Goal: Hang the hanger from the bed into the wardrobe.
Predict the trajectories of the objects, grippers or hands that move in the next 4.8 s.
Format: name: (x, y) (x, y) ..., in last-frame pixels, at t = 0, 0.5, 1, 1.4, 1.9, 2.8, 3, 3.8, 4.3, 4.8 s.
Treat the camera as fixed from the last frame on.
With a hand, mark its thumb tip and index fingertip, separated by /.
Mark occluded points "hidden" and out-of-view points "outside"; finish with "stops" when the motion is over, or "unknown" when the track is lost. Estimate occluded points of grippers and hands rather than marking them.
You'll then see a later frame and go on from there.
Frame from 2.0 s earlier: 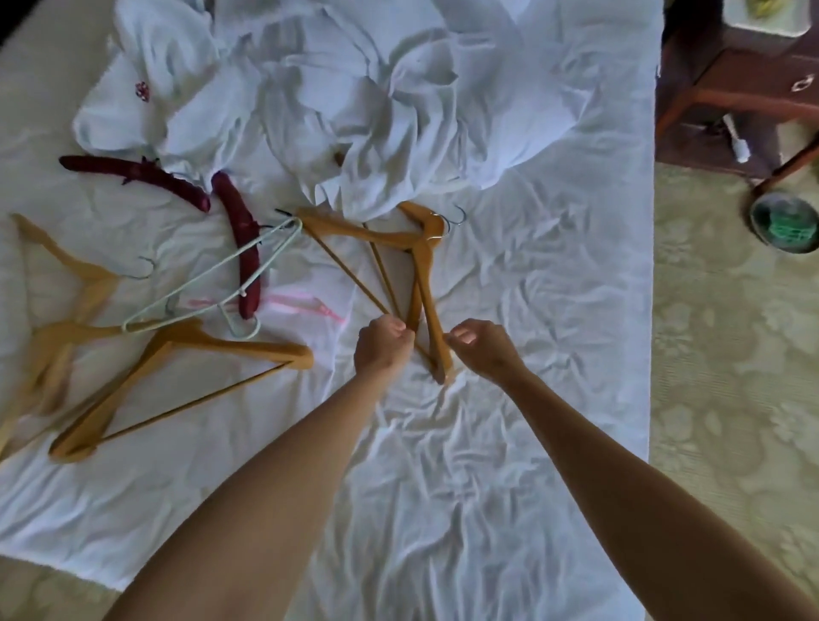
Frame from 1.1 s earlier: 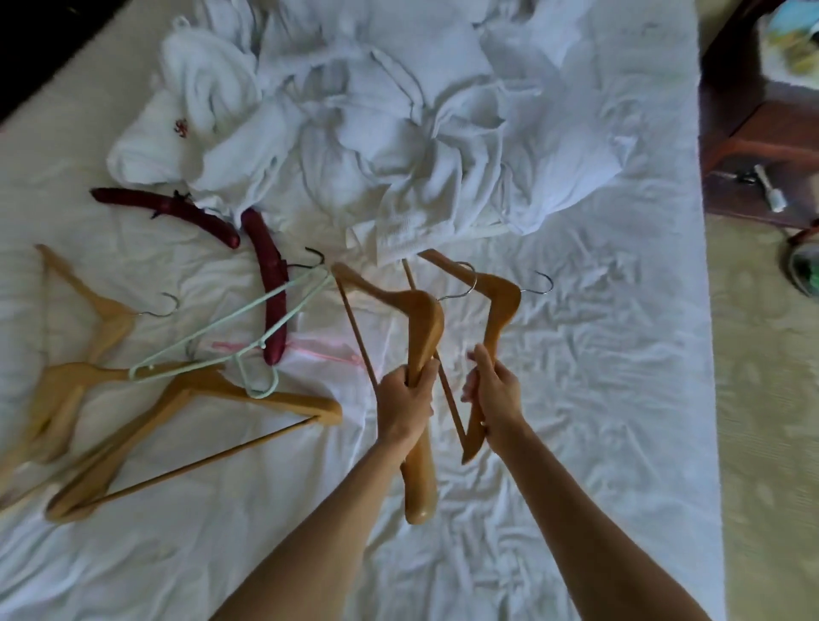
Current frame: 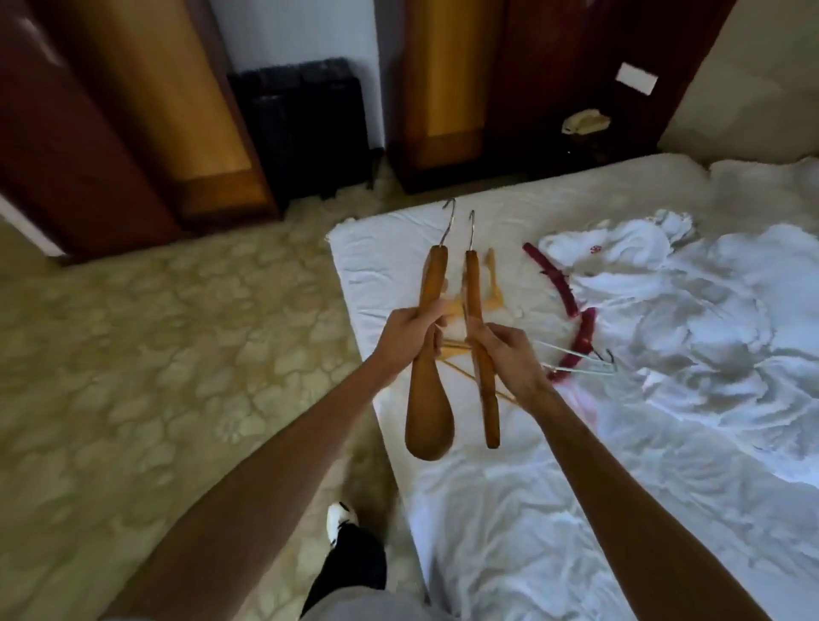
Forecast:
wide-shouldered wooden hanger: (430, 314) (172, 221) (116, 147) (87, 70) (53, 43) outside outside outside outside outside
slim brown wooden hanger: (476, 320) (209, 211) (140, 132) (104, 57) (63, 27) outside outside outside outside outside
left hand: (444, 303)/(445, 333) (181, 204)/(193, 228) (121, 132)/(134, 154) (87, 58)/(103, 80) (53, 30)/(65, 48) outside outside outside outside outside
right hand: (470, 318)/(475, 354) (205, 210)/(209, 230) (133, 127)/(151, 155) (100, 54)/(110, 75) (59, 25)/(67, 42) outside outside outside outside outside

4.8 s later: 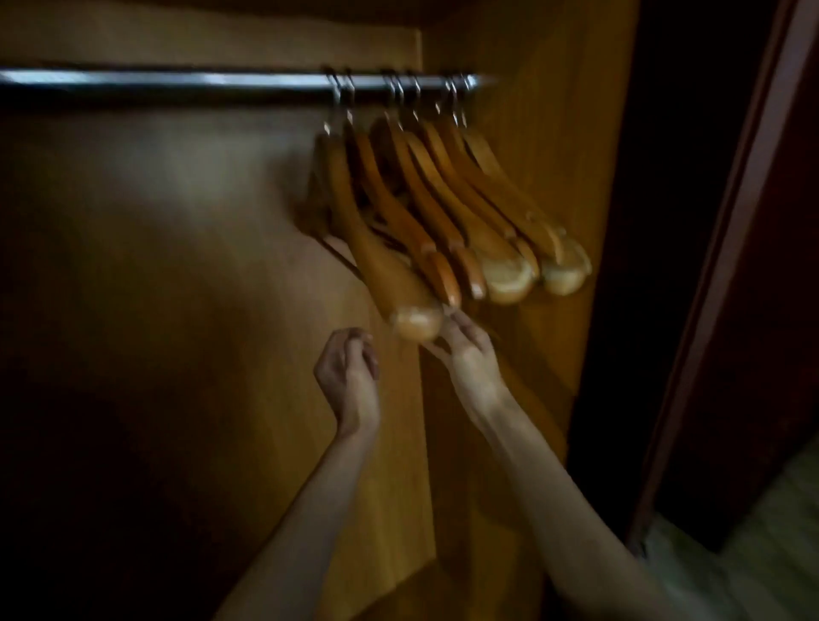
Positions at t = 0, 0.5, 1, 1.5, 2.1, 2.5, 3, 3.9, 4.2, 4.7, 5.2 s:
left hand: (356, 343)/(373, 347) (521, 616)/outside outside unknown
right hand: (435, 317)/(418, 314) outside outside unknown

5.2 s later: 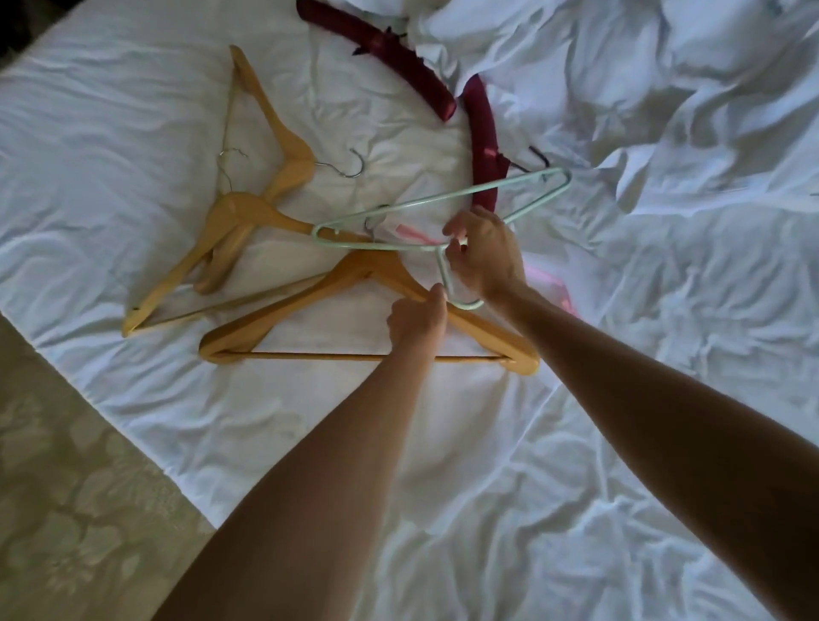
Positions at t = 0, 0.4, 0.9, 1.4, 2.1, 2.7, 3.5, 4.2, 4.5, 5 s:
wide-shouldered wooden hanger with bar: (374, 269) (387, 289) (393, 304) (355, 297) (441, 470) hidden hidden hidden hidden hidden
mint green plastic hanger: (445, 220) (461, 242) (492, 264) (526, 262) (578, 459) hidden hidden hidden hidden hidden
left hand: (437, 276)/(432, 311) (446, 319)/(451, 345) (352, 332)/(343, 328) (332, 324)/(311, 330) (499, 491)/(501, 528) unknown
right hand: (456, 242)/(446, 237) (453, 283)/(439, 277) (452, 315)/(454, 340) (499, 292)/(489, 300) (568, 446)/(544, 487) unknown

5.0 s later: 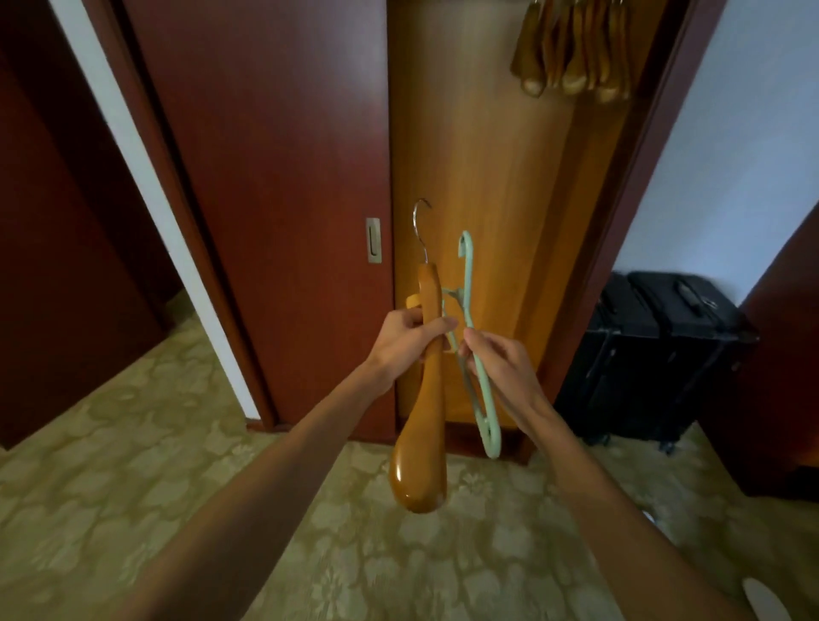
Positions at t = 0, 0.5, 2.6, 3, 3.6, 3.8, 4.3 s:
wide-shouldered wooden hanger with bar: (431, 352) (445, 216) (491, 59) (504, 69) (514, 77) (514, 77) hidden
mint green plastic hanger: (472, 343) (473, 193) (511, 31) (519, 37) (524, 35) (524, 35) hidden
left hand: (455, 318)/(447, 341) (465, 182)/(457, 199) (509, 22)/(507, 38) (517, 34)/(513, 50) (492, 130)/(494, 135) (504, 177)/(508, 189) (517, 331)/(507, 336)
right hand: (464, 329)/(457, 359) (468, 185)/(464, 208) (513, 20)/(503, 32) (519, 34)/(513, 39) (506, 135)/(509, 130) (505, 194)/(507, 196) (508, 332)/(499, 345)

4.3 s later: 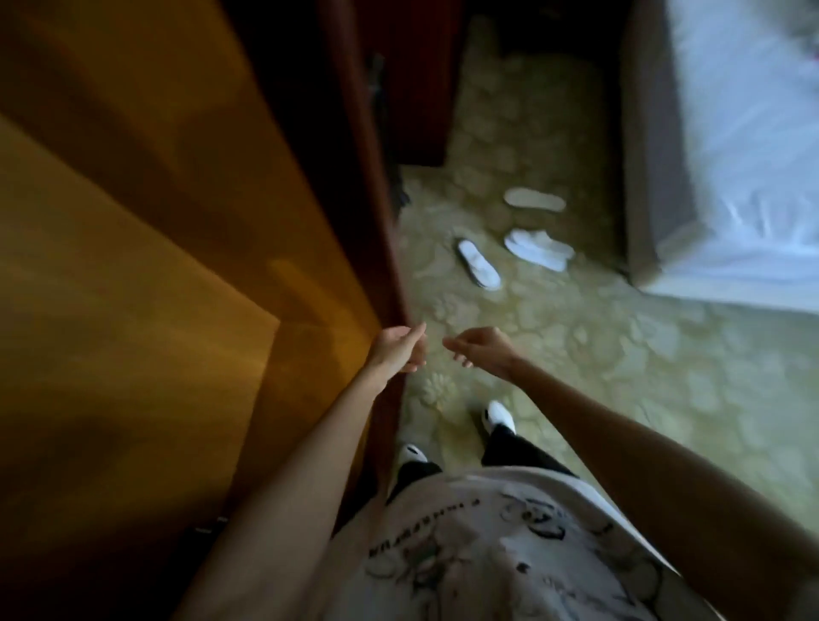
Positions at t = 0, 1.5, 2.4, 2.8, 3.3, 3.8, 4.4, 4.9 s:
left hand: (423, 325)/(423, 343) outside outside outside outside outside outside outside
right hand: (441, 343)/(455, 363) outside outside outside outside outside outside outside

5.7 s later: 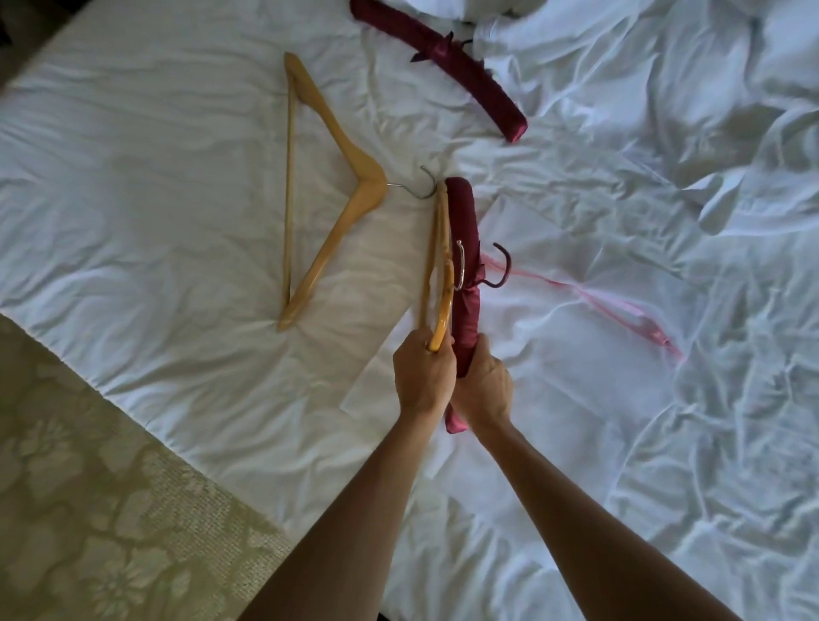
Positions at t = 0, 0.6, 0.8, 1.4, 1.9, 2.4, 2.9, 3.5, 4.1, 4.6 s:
slim light wooden hanger: (443, 307) (416, 323) (337, 401) hidden hidden hidden hidden hidden hidden hidden
burgundy padded hanger: (466, 288) (475, 270) (492, 332) hidden hidden hidden hidden hidden hidden hidden
left hand: (438, 320)/(448, 344) (455, 274)/(465, 336) (428, 271)/(471, 387) unknown
right hand: (452, 353)/(466, 355) (459, 344)/(459, 362) (476, 377)/(430, 465) unknown

